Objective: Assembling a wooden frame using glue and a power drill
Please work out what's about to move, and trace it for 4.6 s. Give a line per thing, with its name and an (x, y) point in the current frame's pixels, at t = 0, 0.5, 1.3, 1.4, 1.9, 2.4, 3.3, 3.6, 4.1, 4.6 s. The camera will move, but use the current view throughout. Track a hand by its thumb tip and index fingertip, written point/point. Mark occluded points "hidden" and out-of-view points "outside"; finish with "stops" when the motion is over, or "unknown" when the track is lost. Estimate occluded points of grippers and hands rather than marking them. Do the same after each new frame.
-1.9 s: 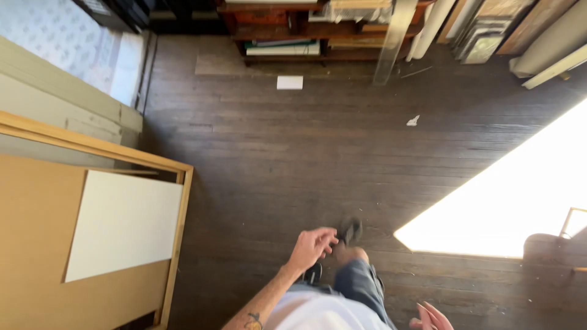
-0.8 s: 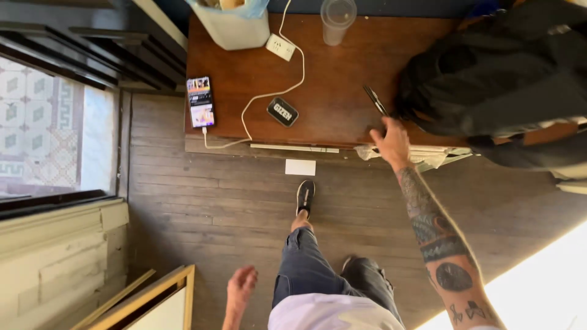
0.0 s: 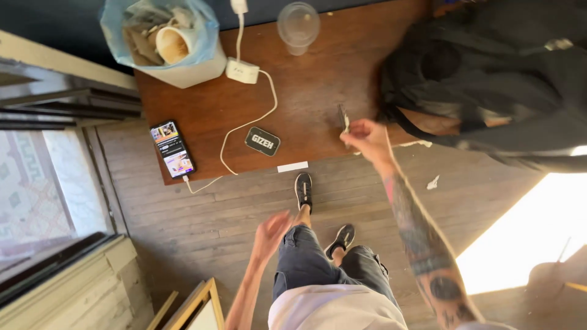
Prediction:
bunch of dark metal drill bits: (345, 120) (497, 324) outside outside outside outside outside outside outside outside
left hand: (290, 221)/(289, 211) (484, 316)/(486, 308) outside outside outside outside outside outside outside outside
right hand: (339, 138)/(347, 128) (466, 323)/(479, 311) outside outside outside outside outside outside outside outside

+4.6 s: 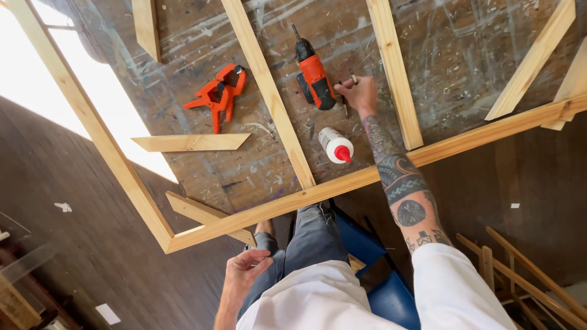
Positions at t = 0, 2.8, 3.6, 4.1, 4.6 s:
left hand: (271, 261)/(270, 255) outside outside outside outside

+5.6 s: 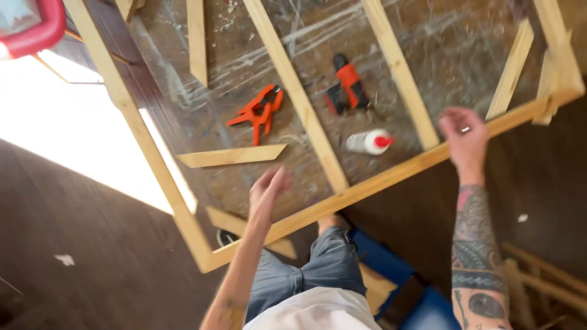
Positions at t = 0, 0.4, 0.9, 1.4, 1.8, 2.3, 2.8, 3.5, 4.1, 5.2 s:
orange and black cordless drill: (348, 86) (348, 86) (340, 83) (367, 105) (382, 229) (387, 201) (412, 211) (453, 151) (470, 144) (480, 157)
short dark screwdriver bit: hidden (326, 50) (323, 53) (343, 48) (367, 180) (356, 162) (339, 111) (324, 111) stops
left hand: (282, 169)/(289, 171) (347, 71)/(315, 75) (347, 68)/(328, 74) (375, 94)/(353, 88) (438, 220)/(416, 230) (394, 207)/(360, 174) (344, 113)/(341, 110) (481, 123)/(450, 93) (553, 141)/(503, 71) (360, 114)/(352, 114)
right hand: (443, 119)/(446, 111) (443, 154)/(442, 146) (435, 154)/(430, 146) (392, 139)/(405, 93) (358, 231)/(349, 197) (387, 200)/(386, 187) (414, 214)/(409, 196) (447, 158)/(447, 139) (450, 147)/(462, 133) (466, 152)/(477, 145)

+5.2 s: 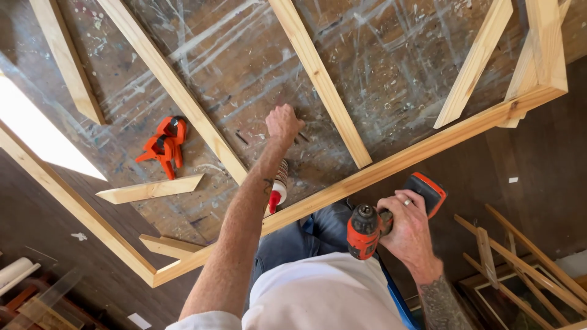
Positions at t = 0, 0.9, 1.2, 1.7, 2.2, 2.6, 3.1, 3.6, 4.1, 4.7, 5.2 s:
thin silver twist drill bit: hidden (248, 259) (238, 286) outside outside outside outside outside outside outside outside
orange and black cordless drill: (383, 221) (333, 253) (305, 288) (292, 299) stops
left hand: (298, 122)/(291, 121) (295, 327)/(272, 268) outside outside outside outside outside outside outside outside outside
right hand: (371, 211)/(379, 210) (312, 240)/(322, 244) (288, 271)/(294, 279) (284, 284)/(282, 291) (281, 285)/(284, 288) (282, 289)/(286, 290) (283, 292)/(288, 289) (285, 299)/(289, 288) (284, 299)/(288, 290) (283, 299)/(288, 290) (284, 296)/(286, 285)

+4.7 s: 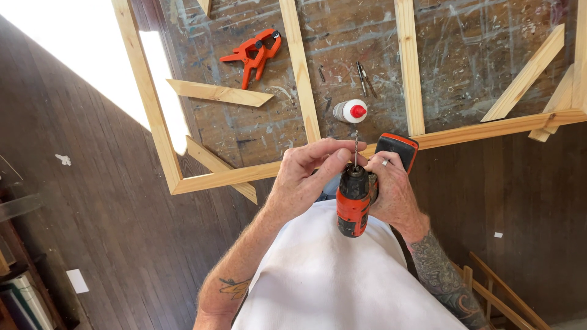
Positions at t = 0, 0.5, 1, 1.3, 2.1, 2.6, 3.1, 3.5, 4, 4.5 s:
thin silver twist drill bit: (356, 148) (356, 143) (354, 141) (353, 140) (338, 144) (340, 135) (284, 155) (275, 172) (255, 117) outside
orange and black cordless drill: (365, 191) (365, 189) (365, 189) (364, 187) (358, 179) (357, 182) (323, 197) (310, 213) (308, 165) (352, 18)
left hand: (349, 153)/(363, 148) (353, 158)/(359, 140) (351, 154)/(355, 143) (351, 153)/(354, 144) (371, 184)/(347, 130) (354, 172)/(337, 147) (321, 165)/(312, 175) (306, 194)/(299, 209) (292, 124)/(295, 147) (235, 104)/(232, 121)
right hand: (352, 190)/(366, 176) (353, 189)/(364, 172) (352, 188)/(363, 172) (352, 186)/(363, 170) (352, 178)/(358, 166) (352, 183)/(355, 162) (341, 194)/(329, 180) (331, 204)/(320, 192) (342, 156)/(305, 135) (347, 45)/(350, 14)

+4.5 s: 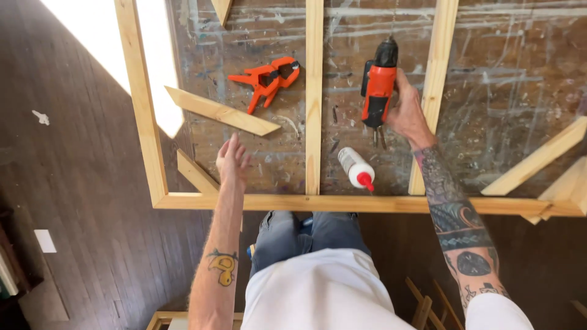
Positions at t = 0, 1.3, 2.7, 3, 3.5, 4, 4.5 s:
orange and black cordless drill: (379, 84) (372, 64) stops
white glue bottle with red nozzle: (356, 169) (371, 191) (368, 203) (417, 230) (425, 260) (450, 270) (500, 290)
small red glue cap: hidden (397, 202) (344, 126) stops
short mitred pine brace: (222, 112) (222, 112) (222, 112) (222, 112) (243, 138) (231, 216) (239, 236)
left hand: (235, 135)/(229, 144) (395, 206)/(396, 197) (360, 239)/(354, 198) (224, 138)/(239, 108) (247, 148)/(265, 139) (226, 248)/(228, 212) (238, 262)/(236, 233)
right hand: (367, 106)/(378, 76) (357, 206)/(363, 174) (389, 207)/(367, 183) (434, 244)/(414, 212) (435, 275)/(432, 243) unknown

